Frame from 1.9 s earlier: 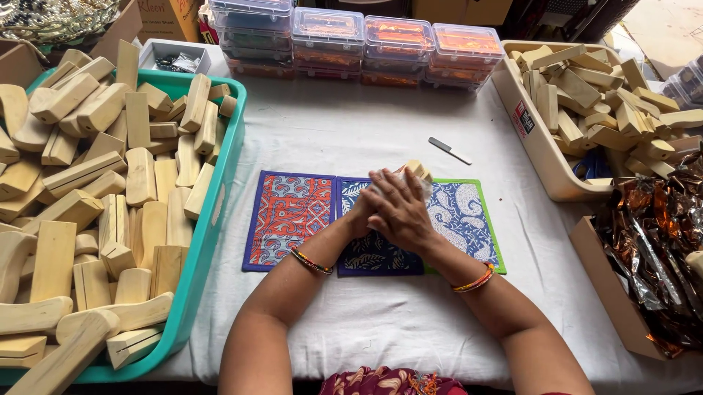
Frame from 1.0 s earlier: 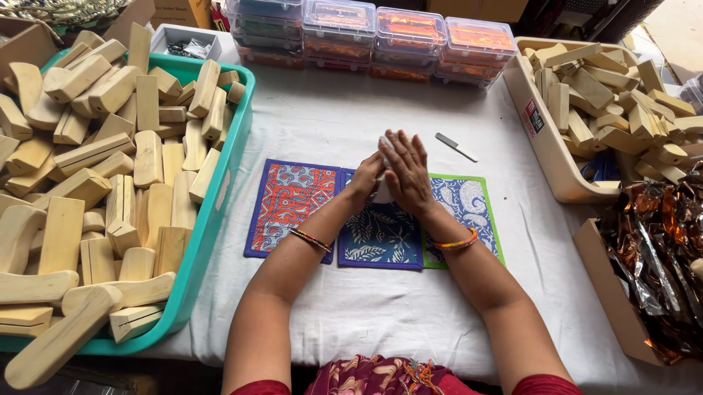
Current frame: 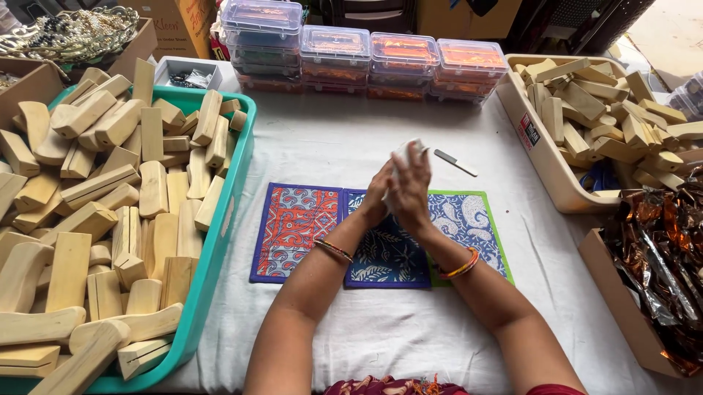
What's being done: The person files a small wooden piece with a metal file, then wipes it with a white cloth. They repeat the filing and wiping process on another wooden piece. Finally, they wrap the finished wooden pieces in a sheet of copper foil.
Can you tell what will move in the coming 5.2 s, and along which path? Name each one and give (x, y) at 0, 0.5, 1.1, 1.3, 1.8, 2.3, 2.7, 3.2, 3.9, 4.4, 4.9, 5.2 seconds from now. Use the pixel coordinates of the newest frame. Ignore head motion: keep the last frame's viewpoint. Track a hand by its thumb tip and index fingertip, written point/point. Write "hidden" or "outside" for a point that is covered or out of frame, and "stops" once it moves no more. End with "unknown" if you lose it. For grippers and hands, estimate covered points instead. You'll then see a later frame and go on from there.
white cloth: (411, 151) (409, 176) (452, 153) (389, 162) (436, 177) (413, 201) (443, 183) (439, 197) (440, 219) (399, 222) (395, 228) (415, 213)
small wooden handle piece: (400, 168) (397, 191) (409, 179) (383, 144) (416, 189) (404, 205) (426, 193) (422, 195) (431, 176) (401, 153) (398, 190) (397, 209)
small wooden handle piece: hidden hidden (416, 186) (418, 189) (421, 196) (426, 199) (431, 201) (426, 204) hidden hidden hidden hidden
left hand: (393, 163)/(404, 154) (402, 174)/(413, 164) (407, 174)/(412, 159) (373, 157)/(375, 143) (417, 183)/(424, 165) (412, 180)/(420, 165) (426, 192)/(434, 172) (424, 189)/(432, 170) (429, 198)/(437, 171) (396, 166)/(386, 136) (402, 170)/(405, 157) (415, 185)/(413, 164)
right hand: (404, 171)/(404, 151) (417, 149)/(410, 143) (479, 144)/(478, 143) (384, 181)/(392, 165) (445, 151)/(447, 152) (427, 161)/(420, 153) (469, 147)/(471, 138) (453, 153)/(441, 148) (446, 150)/(430, 154) (402, 170)/(412, 154) (393, 182)/(401, 154) (418, 158)/(415, 159)

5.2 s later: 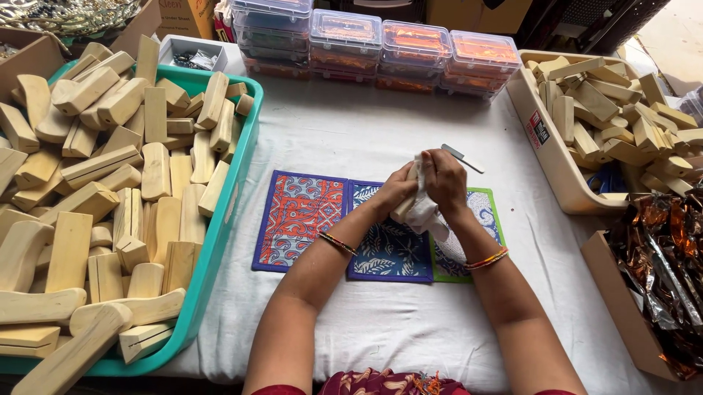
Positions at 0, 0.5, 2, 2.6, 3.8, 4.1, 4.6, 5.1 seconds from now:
white cloth: (423, 208) (482, 202) stops
small metal file: (461, 158) (452, 163) (452, 273) (443, 250) (490, 267) (490, 261) (437, 248) (413, 279)
small wooden handle piece: (403, 204) (396, 168) (389, 181) (389, 175) (391, 178) (384, 175) stops
left hand: (423, 181)/(422, 160) (393, 150)/(394, 143) (359, 162)/(388, 162) (364, 159)/(385, 158) (363, 167)/(386, 163) (355, 163)/(383, 160) stops
right hand: (428, 154)/(424, 155) (456, 170)/(463, 156) (408, 192)/(410, 176) (404, 195)/(405, 177) (402, 203)/(399, 187) (407, 199)/(402, 180) (407, 193)/(402, 180) (403, 199)/(395, 186)

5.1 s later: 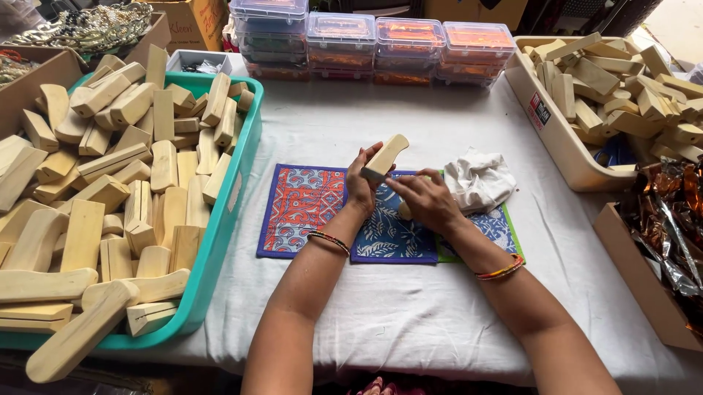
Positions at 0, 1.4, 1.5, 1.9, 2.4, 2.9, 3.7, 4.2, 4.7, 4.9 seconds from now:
small metal file: (378, 177) (406, 147) (388, 166) (395, 157) (381, 172) (393, 161) (381, 176) (392, 162) (403, 145) (403, 147)
left hand: (360, 150)/(380, 143) (383, 166)/(385, 146) (372, 154)/(385, 143) (348, 150)/(377, 145) (353, 148)/(384, 146) (352, 150)/(384, 148) (350, 148)/(379, 140) (353, 148)/(387, 146) (356, 149)/(385, 146) (374, 151)/(382, 146)
right hand: (404, 182)/(394, 168) (418, 177)/(407, 161) (414, 179)/(403, 162) (414, 180)/(402, 165) (412, 181)/(398, 167) (414, 176)/(403, 161) (408, 184)/(397, 171) (404, 181)/(401, 169) (408, 179)/(404, 165) (413, 179)/(406, 164)

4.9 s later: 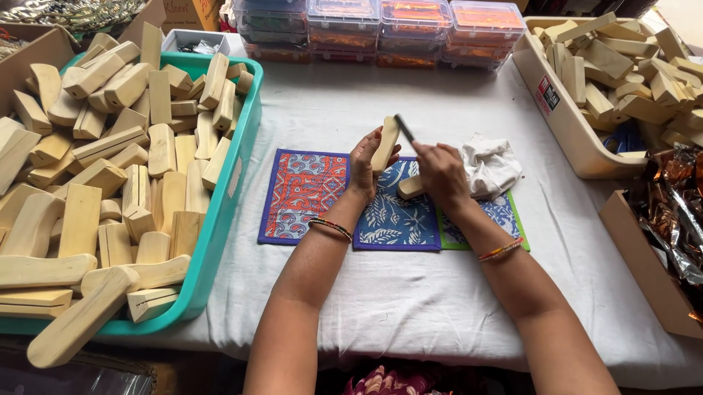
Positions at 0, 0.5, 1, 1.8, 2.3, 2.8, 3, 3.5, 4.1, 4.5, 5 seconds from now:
small metal file: (405, 129) (467, 118) (447, 114) (403, 140) (435, 124) (439, 134) (447, 131) (435, 133) (473, 124) (461, 119) (402, 146)
small wooden handle piece: (386, 144) (436, 162) (409, 149) (385, 130) (407, 146) (418, 165) (419, 159) (409, 161) (419, 160) (426, 161) (391, 144)
small wooden handle piece: (411, 187) (436, 179) (423, 154) (400, 144) (411, 170) (421, 192) (417, 197) (417, 191) (433, 163) (440, 166) (403, 149)
left hand: (376, 132)/(384, 128) (432, 177)/(432, 148) (424, 170)/(404, 139) (387, 143)/(388, 128) (404, 166)/(402, 137) (431, 184)/(409, 155) (432, 196)/(408, 144) (409, 165)/(407, 176) (417, 160)/(426, 159) (431, 164)/(430, 146) (380, 144)/(392, 122)
right hand: (415, 162)/(408, 147) (461, 140)/(466, 128) (450, 141)/(452, 126) (415, 165)/(411, 148) (435, 149)/(438, 130) (442, 153)/(448, 135) (440, 154)/(448, 137) (435, 157)/(444, 138) (454, 145)/(463, 134) (451, 146)/(462, 130) (420, 167)/(412, 150)

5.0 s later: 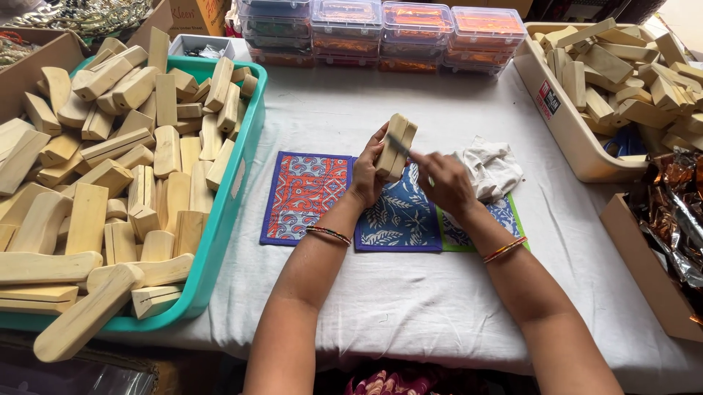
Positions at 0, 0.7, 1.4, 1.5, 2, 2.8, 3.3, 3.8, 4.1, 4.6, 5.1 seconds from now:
small metal file: (401, 147) (391, 167) (401, 146) (398, 150) (388, 167) (407, 135) (406, 138) (401, 147) (392, 159) (389, 162) (408, 143)
left hand: (379, 145)/(391, 123) (379, 148)/(390, 126) (379, 147)/(391, 127) (379, 148)/(391, 126) (378, 145)/(389, 124) (377, 147)/(387, 126) (378, 147)/(388, 126) (376, 147)/(385, 127) (377, 147)/(386, 126) (378, 147)/(386, 127) (404, 156)/(391, 129)
right hand: (419, 168)/(411, 151) (413, 170)/(406, 150) (412, 170)/(403, 151) (414, 169)/(405, 150) (416, 166)/(403, 153) (420, 166)/(407, 148) (422, 163)/(409, 145) (416, 167)/(407, 148) (413, 170)/(402, 151) (411, 171)/(402, 153) (428, 158)/(424, 137)

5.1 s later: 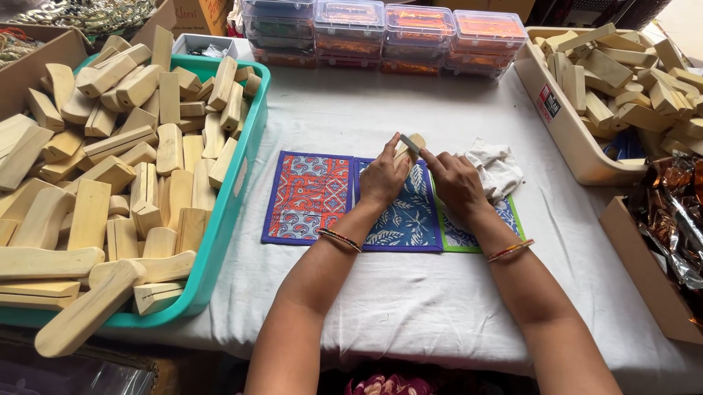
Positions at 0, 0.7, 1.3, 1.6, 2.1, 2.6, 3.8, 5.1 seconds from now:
small metal file: (412, 145) (397, 159) (416, 138) (393, 163) (389, 169) (400, 148) (399, 156) (442, 126)
small wooden handle piece: (404, 151) (396, 146) (390, 143) (393, 145) (393, 144) (396, 144) (391, 143) (395, 152)
small wooden handle piece: (416, 146) (407, 149) (399, 152) (405, 150) (406, 149) (407, 139) (403, 148) (405, 157)
left hand: (407, 158)/(395, 131) (374, 142)/(372, 130) (379, 141)/(382, 127) (379, 143)/(391, 129) (382, 143)/(393, 128) (377, 141)/(386, 127) (377, 141)/(386, 123) (403, 156)/(393, 134)
right hand: (431, 160)/(428, 140) (414, 174)/(407, 158) (424, 162)/(424, 142) (416, 172)/(407, 154) (416, 170)/(405, 156) (426, 160)/(410, 144) (412, 176)/(405, 157) (447, 150)/(445, 132)

